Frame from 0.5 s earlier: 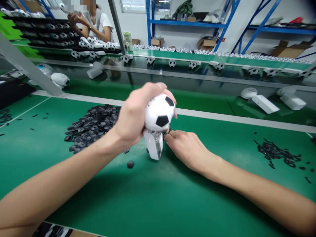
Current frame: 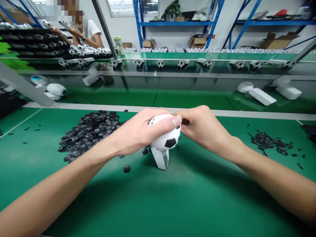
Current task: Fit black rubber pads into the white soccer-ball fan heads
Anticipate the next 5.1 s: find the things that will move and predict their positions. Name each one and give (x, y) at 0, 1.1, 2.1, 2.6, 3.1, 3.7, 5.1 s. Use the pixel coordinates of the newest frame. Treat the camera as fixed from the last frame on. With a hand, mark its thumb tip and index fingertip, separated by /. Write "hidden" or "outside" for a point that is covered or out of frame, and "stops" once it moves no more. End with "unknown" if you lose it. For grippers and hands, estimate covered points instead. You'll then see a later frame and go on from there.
white soccer-ball fan with black patches: (163, 140) (135, 63) (152, 85) (156, 82) (161, 83) (158, 84) (151, 78)
black rubber pad: (185, 122) (189, 94) (166, 125) (166, 123) (164, 123) (172, 111) (150, 99)
left hand: (184, 121)/(171, 135) (117, 43)/(135, 61) (159, 94)/(154, 86) (159, 90)/(164, 92) (168, 102)/(172, 96) (158, 92)/(166, 98) (165, 100)/(161, 87)
right hand: (179, 123)/(179, 133) (189, 97)/(187, 97) (164, 125)/(174, 129) (165, 122)/(173, 127) (164, 124)/(173, 129) (169, 111)/(178, 116) (164, 138)/(162, 137)

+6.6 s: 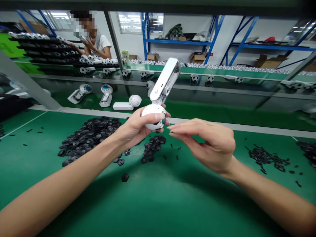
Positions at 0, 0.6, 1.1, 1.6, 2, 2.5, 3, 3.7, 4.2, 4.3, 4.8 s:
white soccer-ball fan with black patches: (159, 97) (168, 100) (170, 100) (173, 100) (173, 100) (178, 103) (177, 102) (171, 110) (178, 119) (179, 118) (175, 116)
black rubber pad: (171, 131) (174, 125) (174, 123) (173, 123) (172, 125) (172, 125) (172, 126) hidden hidden hidden (166, 133)
left hand: (167, 116)/(167, 110) (171, 117)/(165, 115) (167, 119)/(163, 115) (172, 121)/(168, 116) (172, 118)/(169, 113) (177, 122)/(168, 116) (160, 113)/(168, 116) (175, 127)/(164, 122) (177, 139)/(170, 129) (176, 140)/(170, 129) (164, 111)/(170, 126)
right hand: (174, 134)/(167, 140) (170, 126)/(174, 126) (167, 129)/(177, 127) (169, 126)/(176, 131) (170, 123)/(177, 133) (166, 134)/(177, 133) (168, 127)/(176, 131) (166, 132)/(169, 135) (160, 154)/(154, 129) (161, 149)/(155, 132) (165, 127)/(153, 124)

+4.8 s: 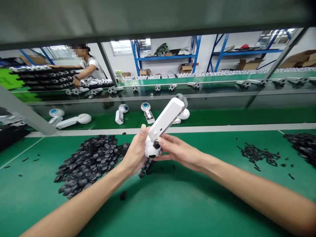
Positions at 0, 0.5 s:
white soccer-ball fan with black patches: (163, 128) (170, 137)
left hand: (151, 126)/(162, 138) (157, 130)/(161, 142)
right hand: (153, 140)/(145, 138) (144, 168)/(146, 151)

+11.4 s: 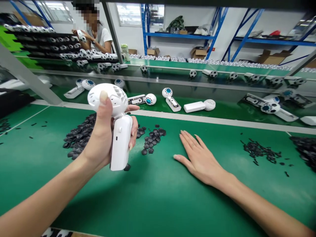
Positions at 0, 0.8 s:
plain white handheld fan: (116, 122) (66, 164)
left hand: (110, 87)/(139, 109) outside/(101, 139)
right hand: (175, 156)/(180, 136) (160, 174)/(163, 174)

